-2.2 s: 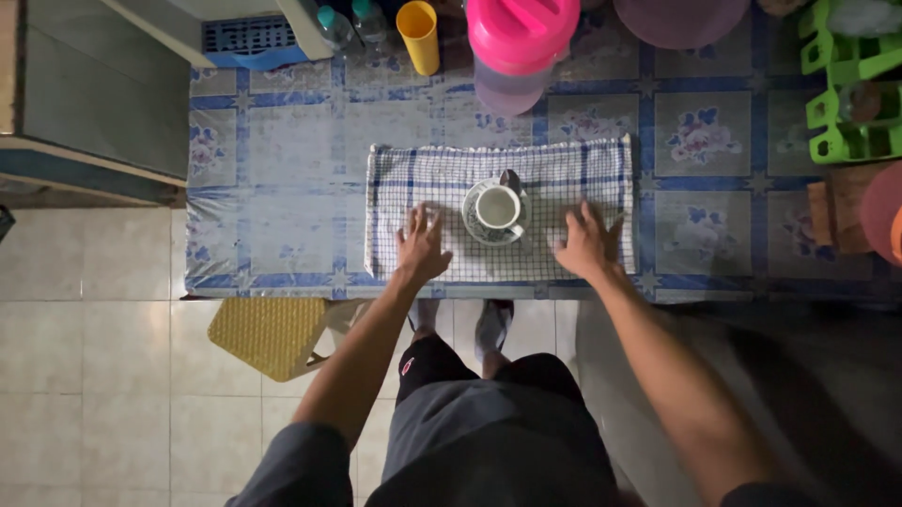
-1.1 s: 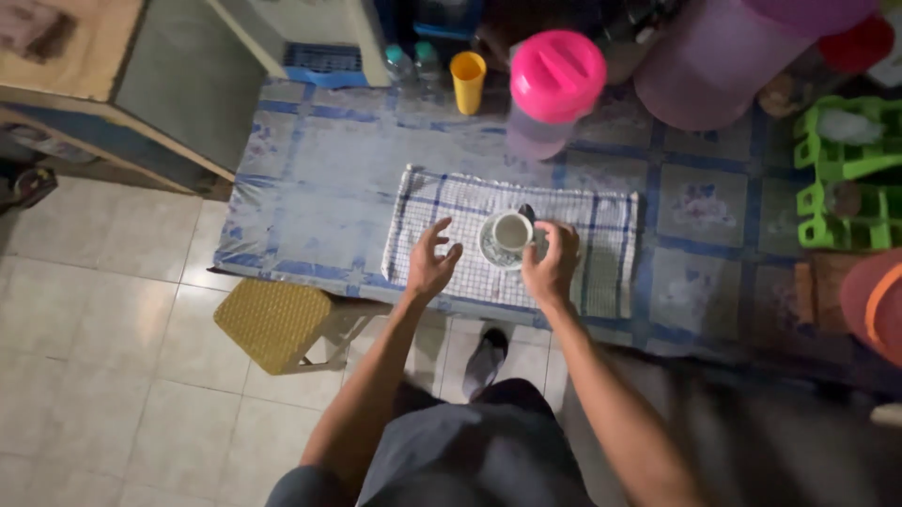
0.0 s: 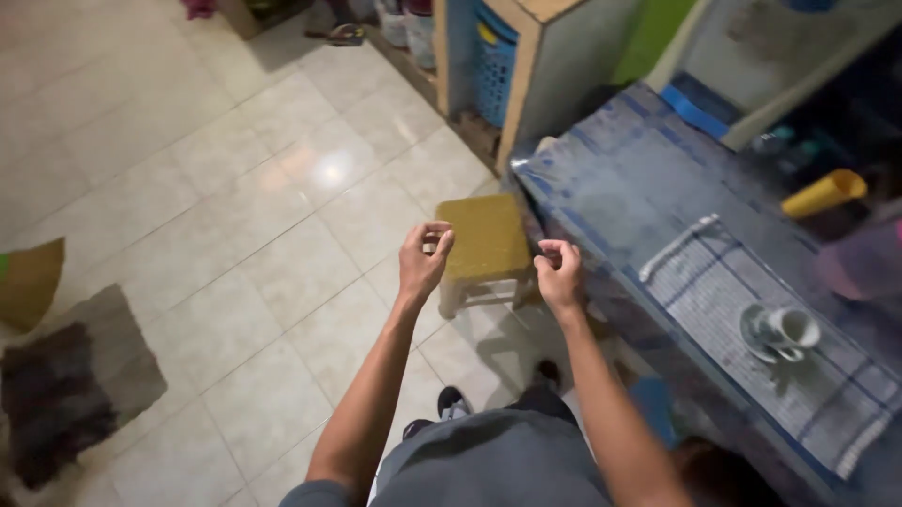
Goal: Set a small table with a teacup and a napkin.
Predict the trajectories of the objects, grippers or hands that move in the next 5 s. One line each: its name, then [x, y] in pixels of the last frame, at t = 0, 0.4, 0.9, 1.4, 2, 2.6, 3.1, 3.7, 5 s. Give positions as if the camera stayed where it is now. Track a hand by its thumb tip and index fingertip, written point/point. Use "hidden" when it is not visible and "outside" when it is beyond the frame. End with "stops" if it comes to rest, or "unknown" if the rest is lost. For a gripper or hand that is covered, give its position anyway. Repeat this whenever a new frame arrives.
left hand: [450, 233]/[446, 228] [348, 214]/[347, 221] [310, 89]/[310, 93] [240, 24]/[240, 33] outside outside outside outside outside
right hand: [538, 256]/[543, 245] [469, 212]/[471, 200] [423, 116]/[425, 108] [345, 34]/[347, 30] outside outside outside outside outside

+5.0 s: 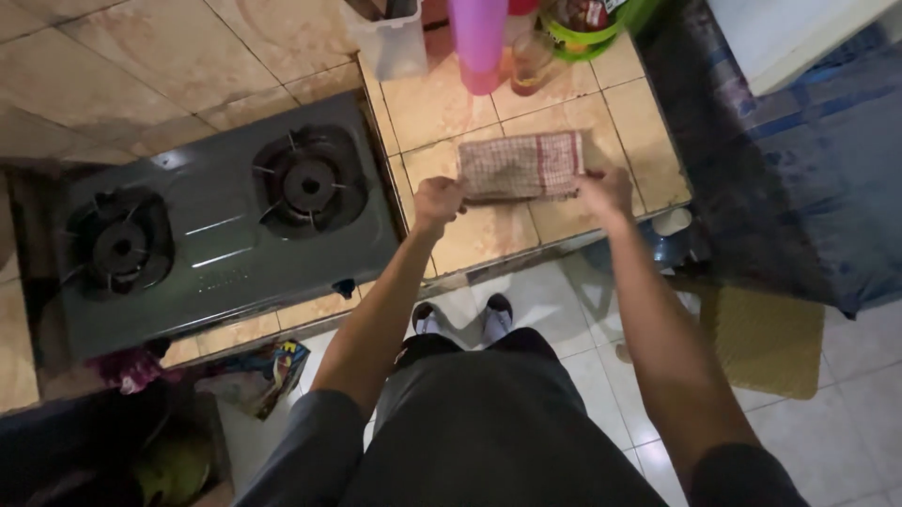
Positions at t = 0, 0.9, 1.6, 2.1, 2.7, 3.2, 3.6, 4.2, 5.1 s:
red and white checked napkin: [520, 166] [418, 145] [480, 172] [503, 168] [507, 171] stops
left hand: [465, 179]/[464, 194] [374, 201]/[399, 211] [399, 186]/[371, 191] [432, 209]/[422, 213] [457, 234]/[446, 241] [455, 247]/[442, 248] [446, 230]/[442, 226] [563, 269]/[563, 266] [846, 358]/[847, 349]
right hand: [567, 177]/[577, 181] [480, 83]/[482, 86] [523, 221]/[530, 230] [565, 190]/[574, 194] [570, 207]/[579, 209] [579, 214]/[587, 211] [583, 227]/[594, 226] [671, 345]/[671, 339] [900, 475]/[888, 465]

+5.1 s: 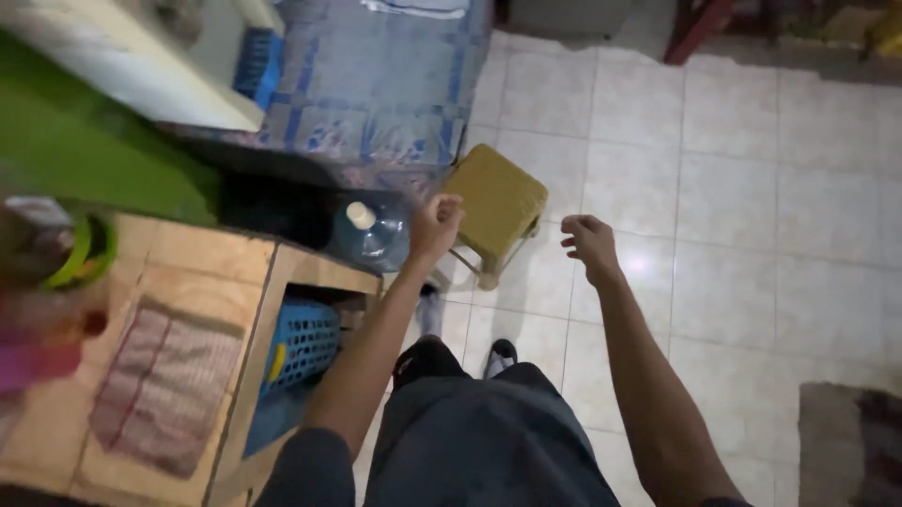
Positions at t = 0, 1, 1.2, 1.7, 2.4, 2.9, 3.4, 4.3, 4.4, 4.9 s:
yellow woven plastic stool: [492, 201] [497, 205] [495, 218] [529, 223] [697, 171] [818, 129] [889, 32] outside outside outside
left hand: [461, 212]/[459, 205] [491, 184]/[461, 170] [471, 191]/[445, 183] [505, 190]/[488, 188] [664, 126]/[639, 133] [787, 72]/[755, 89] outside/[823, 3] outside outside outside
right hand: [568, 224]/[564, 221] [542, 207]/[548, 212] [525, 230]/[526, 232] [564, 236]/[556, 248] [765, 211]/[746, 206] outside/[892, 182] outside outside outside outside

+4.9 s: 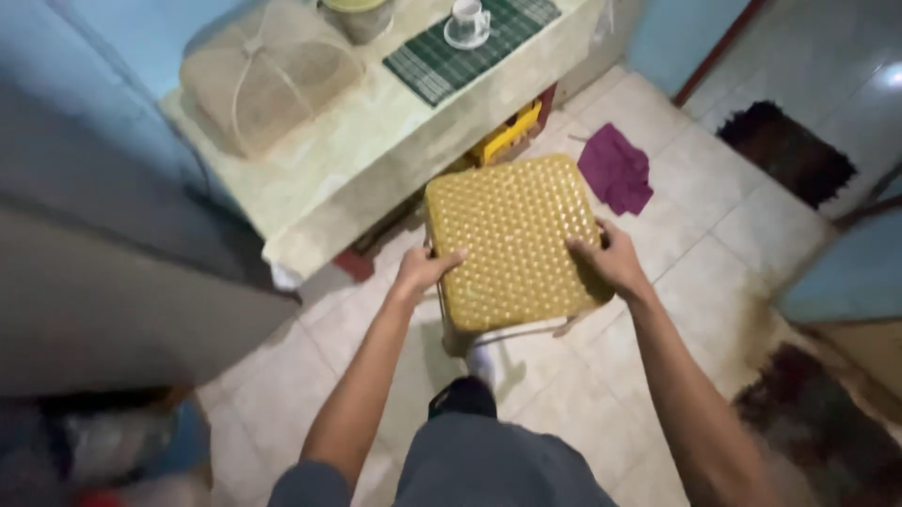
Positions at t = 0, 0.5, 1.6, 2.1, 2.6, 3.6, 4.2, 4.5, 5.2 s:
yellow woven plastic stool: [517, 242] [520, 159] [500, 186] stops
left hand: [462, 261]/[456, 264] [477, 180]/[469, 183] [480, 208]/[472, 211] [485, 208]/[476, 212] [486, 211]/[471, 211] [413, 164]/[397, 157] [382, 152]/[372, 146] [396, 137]/[382, 131] [457, 196]/[440, 197]
right hand: [571, 241]/[579, 221] [564, 144]/[574, 130] [522, 171]/[529, 152] [522, 170]/[525, 154] [524, 178]/[529, 157] [514, 99]/[513, 94] [497, 71]/[491, 67] [480, 65]/[473, 62] [511, 101]/[498, 104]

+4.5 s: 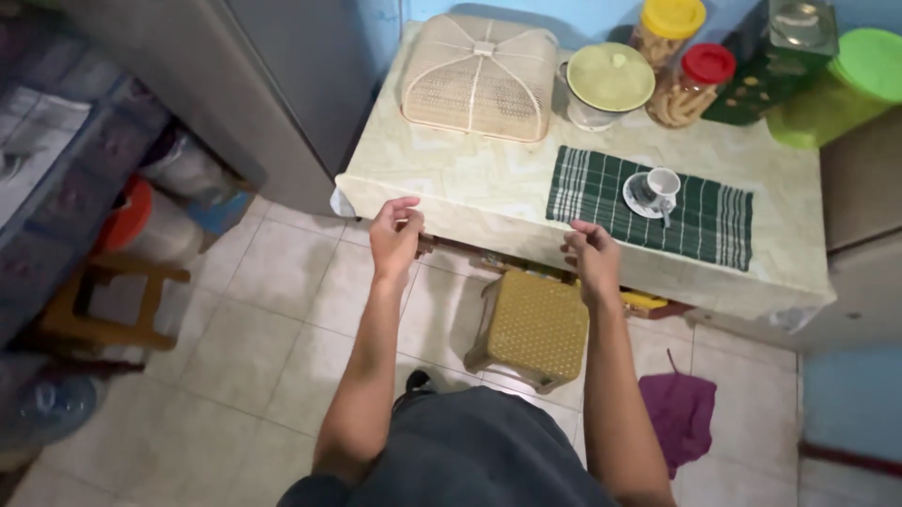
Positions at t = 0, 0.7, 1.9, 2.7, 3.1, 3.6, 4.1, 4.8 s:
left hand: [420, 215]/[418, 200] [406, 300]/[396, 286] [124, 247]/[113, 231] outside outside outside outside outside
right hand: [571, 235]/[572, 226] [545, 288]/[538, 277] [257, 216]/[252, 195] outside outside outside outside outside

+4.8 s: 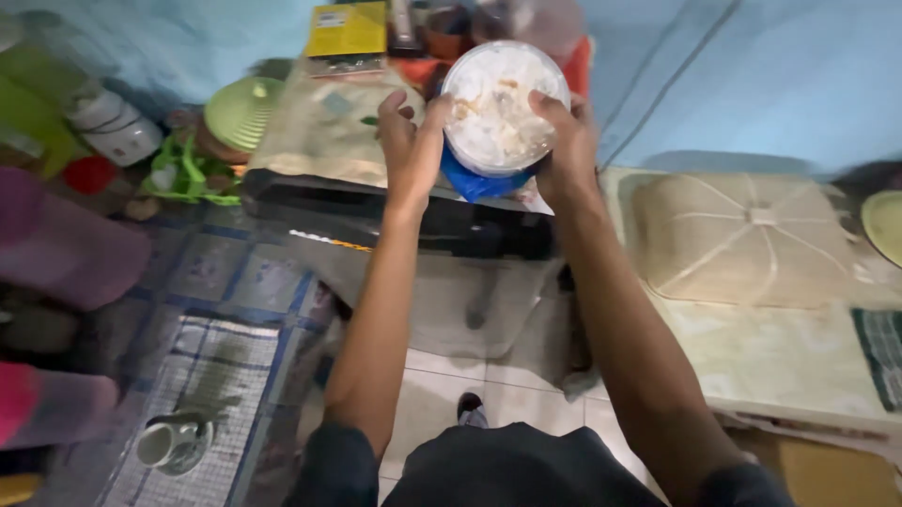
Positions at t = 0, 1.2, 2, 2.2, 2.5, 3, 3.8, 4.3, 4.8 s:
blue container with round white lid: [503, 113] [835, 366] [730, 346] [720, 341] [712, 339] [714, 339] [721, 335] stops
left hand: [446, 100]/[401, 90] [838, 355]/[826, 340] [713, 340]/[701, 333] [709, 339]/[694, 332] [706, 337]/[685, 325] [704, 335]/[678, 318] [832, 361]/[813, 340] [901, 491]/[890, 466] outside
right hand: [538, 97]/[537, 81] outside/[859, 364] [764, 339]/[752, 335] [746, 336]/[741, 333] [730, 336]/[733, 337] [732, 337]/[740, 345] outside outside outside

